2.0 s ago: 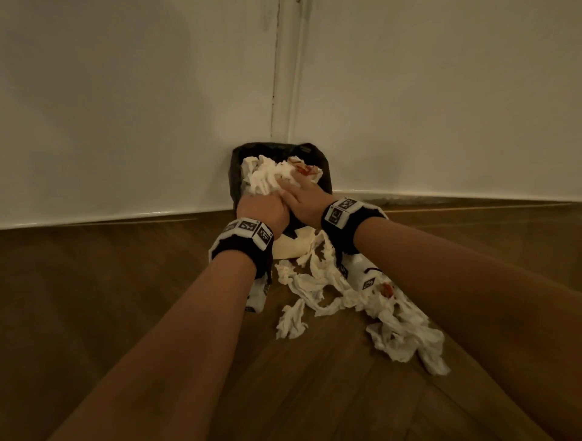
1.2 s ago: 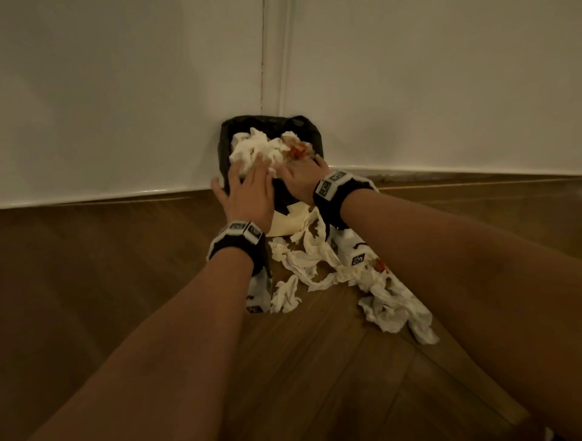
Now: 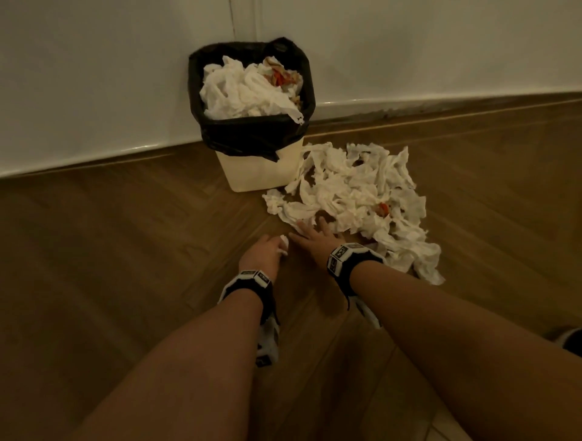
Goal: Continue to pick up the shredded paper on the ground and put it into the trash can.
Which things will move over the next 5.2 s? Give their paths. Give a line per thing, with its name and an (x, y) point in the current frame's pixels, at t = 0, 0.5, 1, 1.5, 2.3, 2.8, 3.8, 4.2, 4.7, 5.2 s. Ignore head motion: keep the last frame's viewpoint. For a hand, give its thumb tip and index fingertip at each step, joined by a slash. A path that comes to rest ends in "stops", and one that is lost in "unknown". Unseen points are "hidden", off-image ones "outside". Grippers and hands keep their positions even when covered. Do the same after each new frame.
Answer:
white paper scrap: (284, 243) (281, 237) (295, 222) (283, 176) (260, 86) hidden hidden hidden hidden hidden
twisted white paper strip: (316, 240) (312, 246) (358, 235) hidden hidden hidden hidden hidden hidden hidden
small crumpled paper scrap: (273, 201) (273, 201) (273, 201) (273, 201) (273, 201) (273, 201) (279, 197) (283, 227) (311, 190) (320, 23)
white tissue piece: hidden (312, 226) (312, 226) (312, 226) (312, 226) (312, 226) (298, 233) (310, 251) (341, 182) outside
left hand: (279, 247)/(284, 247) (273, 247)/(276, 224) (282, 228)/(293, 211) (300, 122)/(304, 116) (257, 98)/(257, 95) (263, 109)/(262, 109) (278, 217)/(286, 199) (280, 231)/(282, 229) (306, 187)/(310, 185) (321, 24)/(315, 7)
right hand: (315, 259)/(289, 235) (326, 239)/(320, 239) (357, 235)/(347, 223) (356, 144)/(344, 136) (283, 107)/(278, 109) (273, 111)/(279, 116) (299, 238)/(297, 229) (312, 242)/(310, 234) (351, 175)/(347, 176) (442, 12)/(421, 6)

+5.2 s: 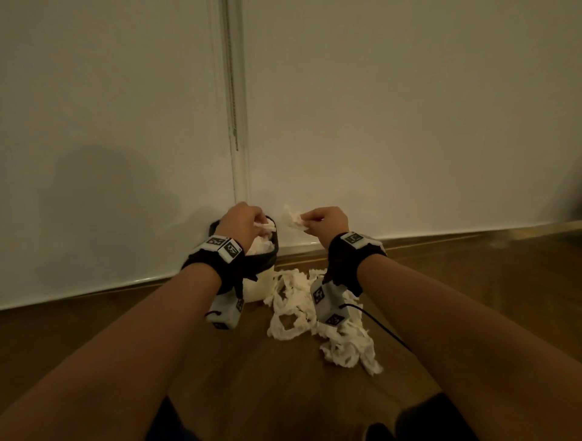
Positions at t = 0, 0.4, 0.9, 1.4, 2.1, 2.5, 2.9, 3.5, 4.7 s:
small crumpled paper scrap: (265, 226) (249, 209) (234, 209) hidden hidden hidden hidden hidden hidden
white tissue piece: (295, 219) (276, 203) (263, 218) (254, 233) hidden hidden hidden hidden hidden
torn white paper strip: (284, 333) (284, 333) (284, 333) (284, 333) (284, 333) (284, 333) (273, 324) (293, 331) (281, 320)
left hand: (265, 227)/(264, 221) (249, 208)/(245, 207) (235, 221)/(237, 214) (248, 239)/(244, 230) (283, 271)/(287, 264) (290, 321)/(294, 319) (299, 335)/(308, 319) (297, 342)/(298, 342) (284, 320)/(288, 317)
right hand: (307, 222)/(302, 219) (293, 207)/(287, 207) (271, 216)/(271, 217) (258, 229)/(256, 230) (330, 247)/(321, 247) (337, 305)/(334, 311) (336, 340)/(342, 328) (347, 336)/(346, 337) (351, 319)/(345, 314)

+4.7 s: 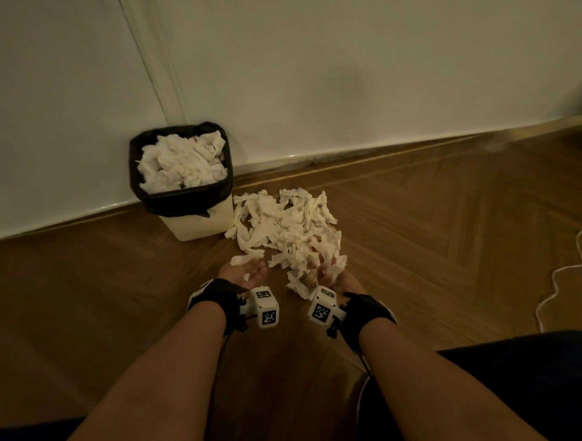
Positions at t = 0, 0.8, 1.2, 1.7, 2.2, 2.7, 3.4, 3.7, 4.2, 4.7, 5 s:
torn white paper strip: (246, 259) (167, 160) (169, 156) hidden hidden hidden hidden hidden hidden hidden hidden
long white paper shred: (334, 264) (228, 158) (211, 139) (229, 143) stops
crumpled white paper scrap: (300, 285) (300, 285) (300, 285) (300, 285) (300, 285) (300, 285) (300, 285) (300, 285) (311, 300) (298, 296) (295, 299)
folded white paper shred: hidden (340, 293) (340, 293) (340, 293) (340, 293) (340, 293) (340, 293) (340, 293) (332, 286) (329, 275) (329, 281)
left hand: (249, 263)/(254, 258) (144, 153)/(151, 144) (170, 162)/(162, 156) unknown
right hand: (327, 261)/(321, 256) (221, 163)/(223, 149) (209, 165)/(211, 157) (193, 180)/(198, 174) (195, 182)/(200, 181) (260, 168)/(258, 173) (347, 268)/(343, 266) (338, 285)/(345, 273) (325, 295)/(333, 278) (324, 284)/(333, 269) (329, 285)/(330, 290)

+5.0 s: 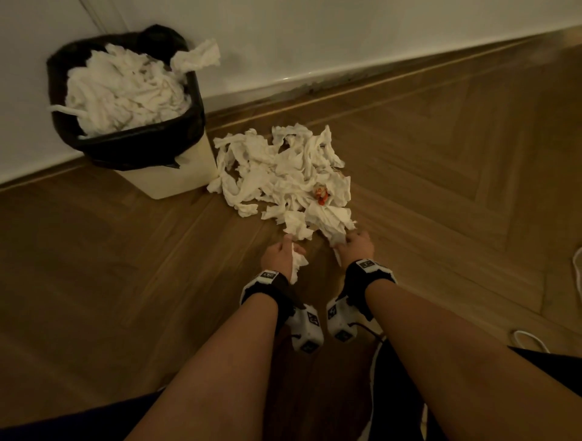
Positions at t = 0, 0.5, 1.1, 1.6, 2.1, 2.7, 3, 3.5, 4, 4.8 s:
crumpled white paper scrap: (297, 263) (288, 258) (280, 251) (245, 212) (76, 122) (42, 94) (104, 90) hidden hidden hidden
folded white paper shred: (337, 239) (348, 237) (358, 239) (353, 239) (242, 142) (196, 56) (151, 68) hidden hidden hidden
left hand: (287, 231)/(306, 251) (283, 243)/(278, 228) (274, 249)/(272, 234) (216, 202)/(237, 208) outside/(17, 74) (23, 87)/outside (88, 88)/(72, 70) (129, 114)/(120, 103) (142, 133)/(136, 131) (248, 181)/(249, 150)
right hand: (337, 243)/(338, 248) (361, 227)/(346, 231) (359, 230)/(339, 233) (354, 234)/(354, 233) (250, 118)/(266, 124) (215, 74)/(206, 54) (163, 65)/(154, 60) (161, 155)/(147, 113) (160, 148)/(158, 127) (318, 145)/(312, 135)

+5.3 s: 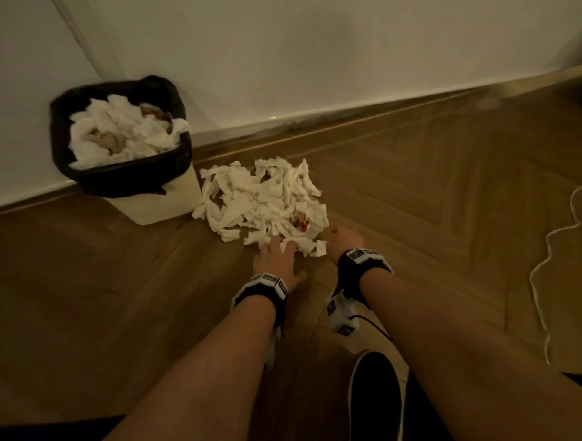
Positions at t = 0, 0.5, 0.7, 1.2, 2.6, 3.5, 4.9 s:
white and brown paper scraps: (286, 246) (279, 257) (270, 256) (262, 259) (242, 248) (133, 173) hidden
red-stained paper scrap: (301, 222) (301, 222) (301, 222) (301, 222) (310, 227) (280, 180) hidden
left hand: (306, 273)/(293, 245) (286, 274)/(283, 259) (271, 271)/(275, 257) (259, 266)/(259, 250) (251, 256)/(254, 254) (129, 157)/(150, 174) (122, 148)/(119, 147)
right hand: (330, 240)/(331, 234) (317, 242)/(322, 238) (301, 243)/(319, 234) (306, 242)/(309, 243) (311, 228)/(308, 214) (290, 139)/(265, 163) (155, 169)/(156, 164)

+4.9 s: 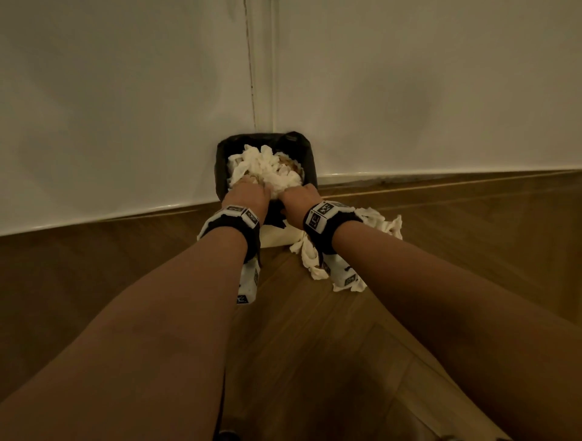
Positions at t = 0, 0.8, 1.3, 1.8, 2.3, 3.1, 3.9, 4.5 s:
ragged white paper scrap: hidden hidden hidden (324, 271) (320, 271) (320, 292) (332, 308) (332, 308)
bent white paper strip: hidden hidden (354, 282) (354, 282) (354, 282) (354, 281) (386, 302) (386, 302)
left hand: (265, 188)/(258, 185) (319, 186)/(323, 178) (335, 267)/(334, 266) (323, 281)/(323, 262) (311, 281)/(311, 266) (304, 271)/(296, 272) (337, 246)/(336, 250) (328, 137)/(319, 145)
right hand: (282, 208)/(280, 203) (340, 212)/(329, 199) (395, 264)/(390, 258) (368, 284)/(366, 273) (369, 285)/(368, 277) (356, 290)/(353, 281) (412, 251)/(401, 258) (491, 125)/(466, 163)

